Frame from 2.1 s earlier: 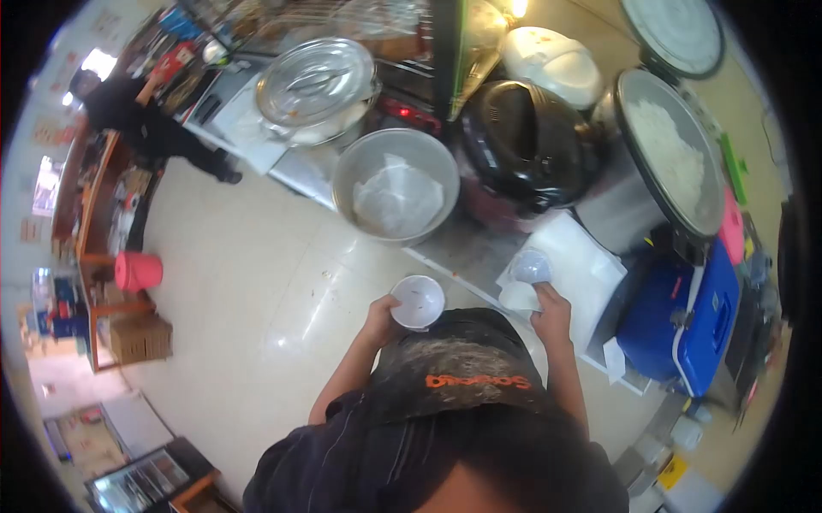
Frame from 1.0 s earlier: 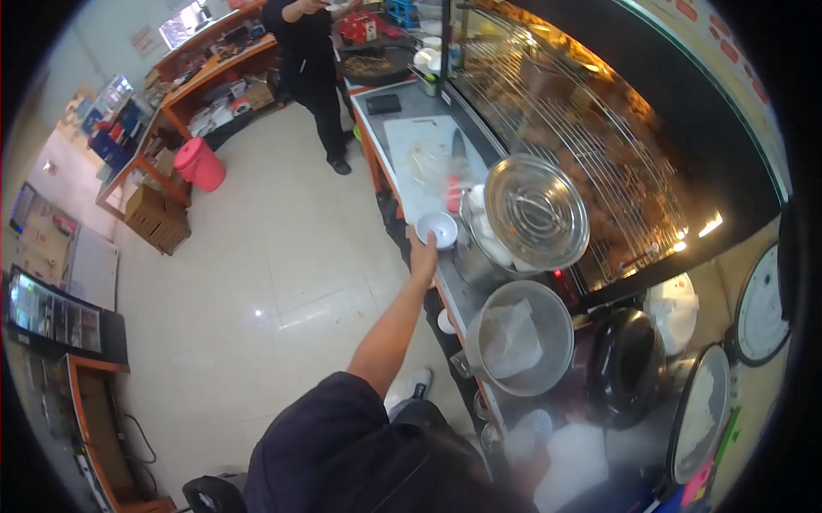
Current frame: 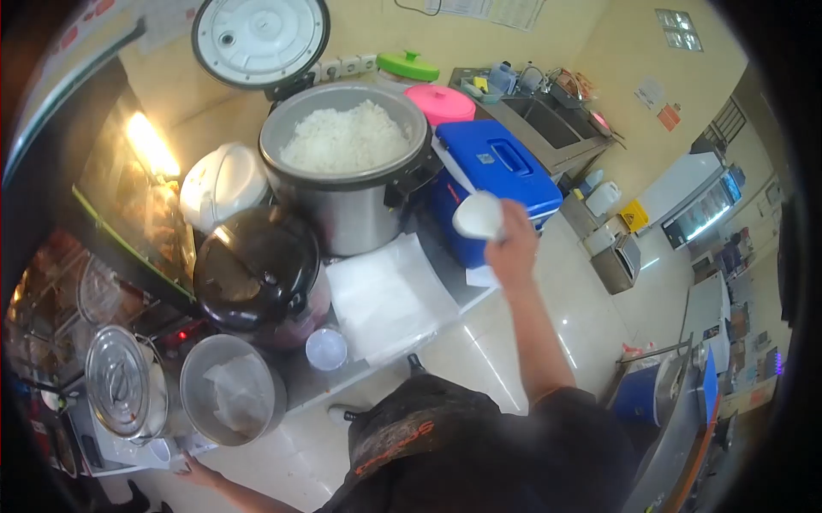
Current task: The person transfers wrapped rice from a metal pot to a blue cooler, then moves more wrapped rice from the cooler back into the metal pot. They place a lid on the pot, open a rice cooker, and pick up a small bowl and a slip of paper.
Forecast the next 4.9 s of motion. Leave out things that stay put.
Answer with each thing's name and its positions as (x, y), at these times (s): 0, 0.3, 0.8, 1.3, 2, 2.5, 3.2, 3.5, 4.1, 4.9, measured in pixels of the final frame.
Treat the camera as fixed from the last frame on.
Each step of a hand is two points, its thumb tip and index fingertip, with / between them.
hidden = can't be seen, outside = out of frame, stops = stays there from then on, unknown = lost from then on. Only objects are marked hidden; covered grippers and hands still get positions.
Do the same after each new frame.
white rice paddle: (480, 218) (472, 187) (461, 177) (594, 103) (613, 118) (453, 286) (449, 266) stops
blue cooler lid: (501, 164) (501, 164) (504, 163) (548, 135) (560, 139) stops
wrapped rice packet: hidden hidden hidden (480, 141) (480, 141) (480, 141) (480, 141) (482, 138) (475, 139) (433, 305)
left hand: (181, 451)/(175, 469) (223, 469)/(221, 482) (284, 467)/(274, 478) (313, 475)/(297, 485) (335, 403)/(315, 404) (353, 392)/(345, 388) (325, 375)/(322, 369) (325, 370)/(322, 365) (342, 397)/(340, 392) (449, 334)/(398, 293)
right hand: (491, 237)/(488, 208) (484, 202)/(495, 182) (488, 190)/(487, 162) (599, 116)/(604, 103) (614, 129)/(625, 121) (458, 292)/(446, 274) (500, 210)/(503, 202) (488, 135)/(485, 124) (480, 150)/(472, 135) (447, 302)/(413, 271)

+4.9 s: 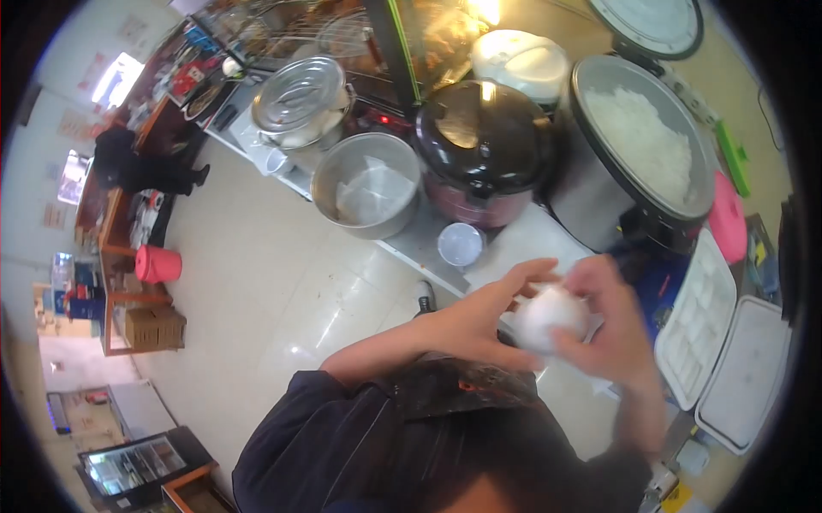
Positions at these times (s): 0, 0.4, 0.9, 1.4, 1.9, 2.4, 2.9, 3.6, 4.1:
wrapped rice packet: (552, 319) (353, 191) (368, 204) (371, 206) (374, 209) stops
wrapped rice packet: (708, 260) (708, 260) (708, 260) (705, 256) (737, 257) (489, 281) (354, 204) hidden hidden
left hand: (529, 349)/(548, 274) (366, 201)/(351, 178) (383, 213)/(383, 205) (364, 230)/(360, 222) (406, 244)/(405, 226) (491, 313)/(500, 265) (347, 215)/(356, 196) (357, 199)/(363, 192) (350, 196)/(355, 185)
right hand: (562, 331)/(577, 277) (501, 285)/(511, 251) (725, 305)/(732, 300) (703, 273)/(708, 241) (737, 276)/(749, 246) (516, 306)/(529, 257) (583, 306)/(593, 279) (723, 312)/(730, 305) (694, 281)/(706, 284)

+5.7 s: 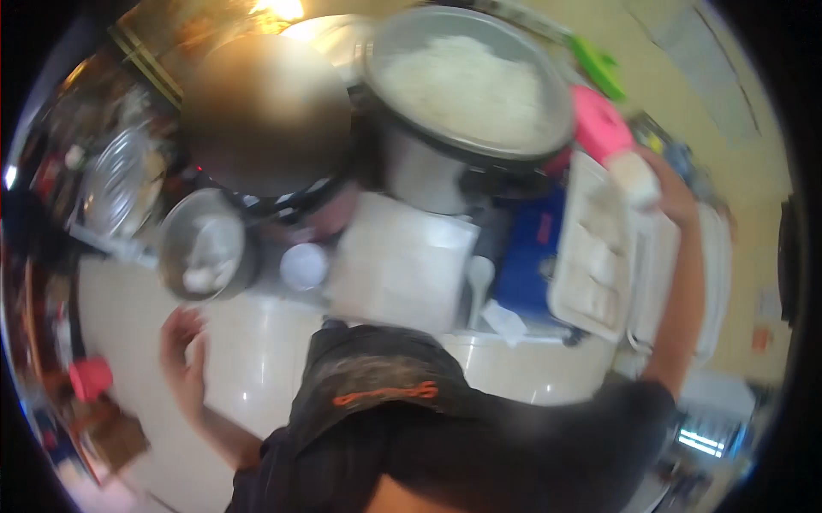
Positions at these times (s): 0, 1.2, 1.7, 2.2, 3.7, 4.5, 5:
wrapped rice packet: hidden hidden hidden hidden hidden (175, 273) (153, 263)
left hand: (201, 337)/(182, 309) (254, 243)/(256, 210) unknown
right hand: (640, 207)/(630, 152) (307, 352)/(316, 305) unknown

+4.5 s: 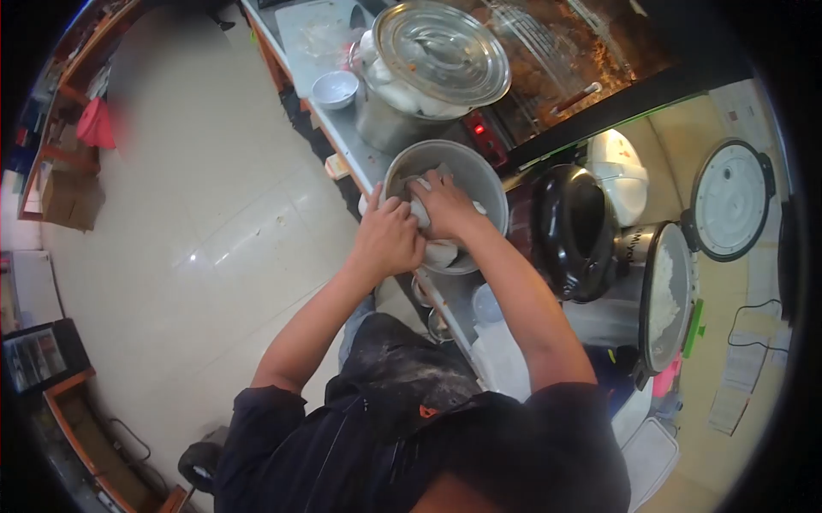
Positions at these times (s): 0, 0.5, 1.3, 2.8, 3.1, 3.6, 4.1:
wrapped rice packet: (420, 205) (545, 257) (545, 257) (545, 257) (545, 257) hidden hidden
wrapped rice packet: hidden hidden (625, 430) (672, 365) (496, 188) (444, 182) (438, 173)
wrapped rice packet: hidden hidden (614, 434) hidden (662, 440) (499, 204) (462, 193)
left hand: (416, 237)/(407, 230) (414, 234)/(417, 225) (614, 440)/(633, 432) (652, 377)/(694, 354) (492, 214)/(511, 166) (432, 202)/(436, 156) (406, 200)/(424, 165)
right hand: (428, 225)/(415, 182) (460, 288)/(470, 242) (602, 446)/(617, 429) (616, 431)/(629, 426) (655, 445)/(679, 430) (505, 230)/(506, 187) (468, 211)/(462, 160)

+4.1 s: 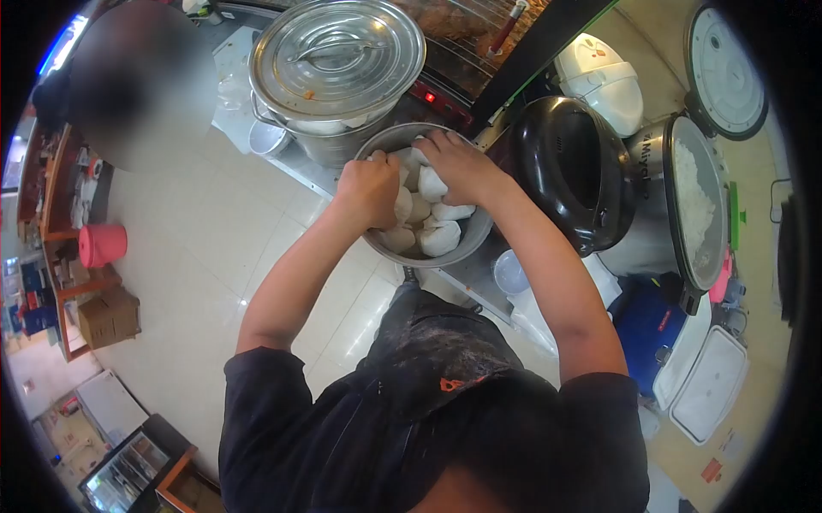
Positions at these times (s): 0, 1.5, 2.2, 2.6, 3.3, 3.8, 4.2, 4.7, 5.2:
wrapped rice packet: (399, 173) (424, 183) (428, 181) (401, 192) hidden hidden hidden hidden hidden
wrapped rice packet: (434, 181) (437, 224) (455, 202) (461, 201) (471, 201) stops
left hand: (381, 216)/(382, 171) (414, 208)/(425, 168) (411, 200)/(424, 164) (375, 208)/(391, 171) (385, 204)/(395, 173) (392, 199)/(393, 177) (583, 322)/(600, 303) (665, 387)/(674, 364) (659, 385)/(670, 367)
right hand: (450, 195)/(420, 145) (437, 238)/(440, 199) (456, 229)/(458, 183) (433, 198)/(417, 168) (413, 198)/(414, 191) (538, 338)/(552, 310) (663, 391)/(679, 379) (662, 392)/(667, 364) (656, 398)/(665, 368)

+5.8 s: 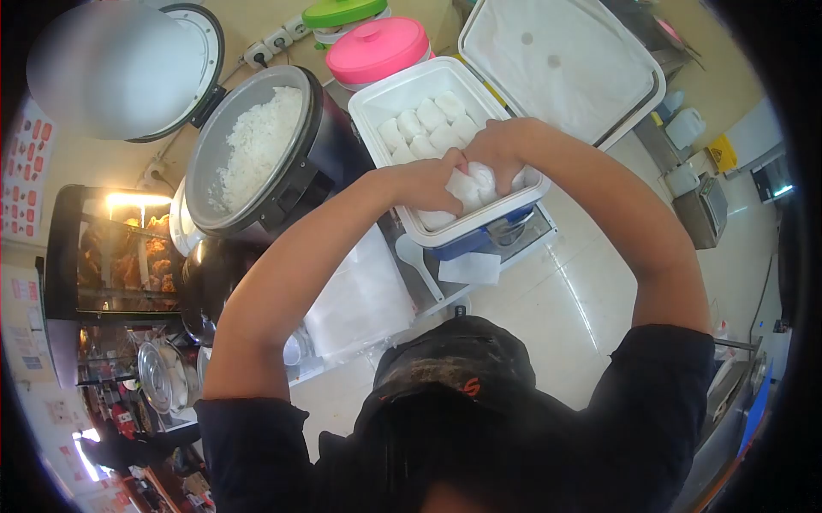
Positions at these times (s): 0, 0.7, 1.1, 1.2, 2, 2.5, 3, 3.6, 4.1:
pair of wrapped rice packets: (492, 180) (488, 138) (472, 85) (466, 83) (496, 53) (585, 158) (260, 391) (218, 383) (205, 374)
pair of wrapped rice packets: (452, 200) (460, 190) (451, 199) (445, 189) (425, 155) (301, 340) (232, 432) (212, 383) (207, 381)
left hand: (457, 213)/(462, 167) (475, 212)/(457, 168) (463, 204)/(464, 174) (462, 193)/(460, 165) (395, 136)/(437, 125) (266, 322)/(325, 296) (213, 460)/(221, 413) (217, 393)/(201, 381) (194, 382)/(194, 380)
right hand: (512, 197)/(473, 174) (507, 145)/(457, 126) (488, 97)/(436, 71) (481, 94)/(431, 67) (527, 23)/(486, 26) (652, 162)/(570, 107) (250, 376)/(256, 353) (227, 395)/(209, 373) (215, 384)/(194, 362)

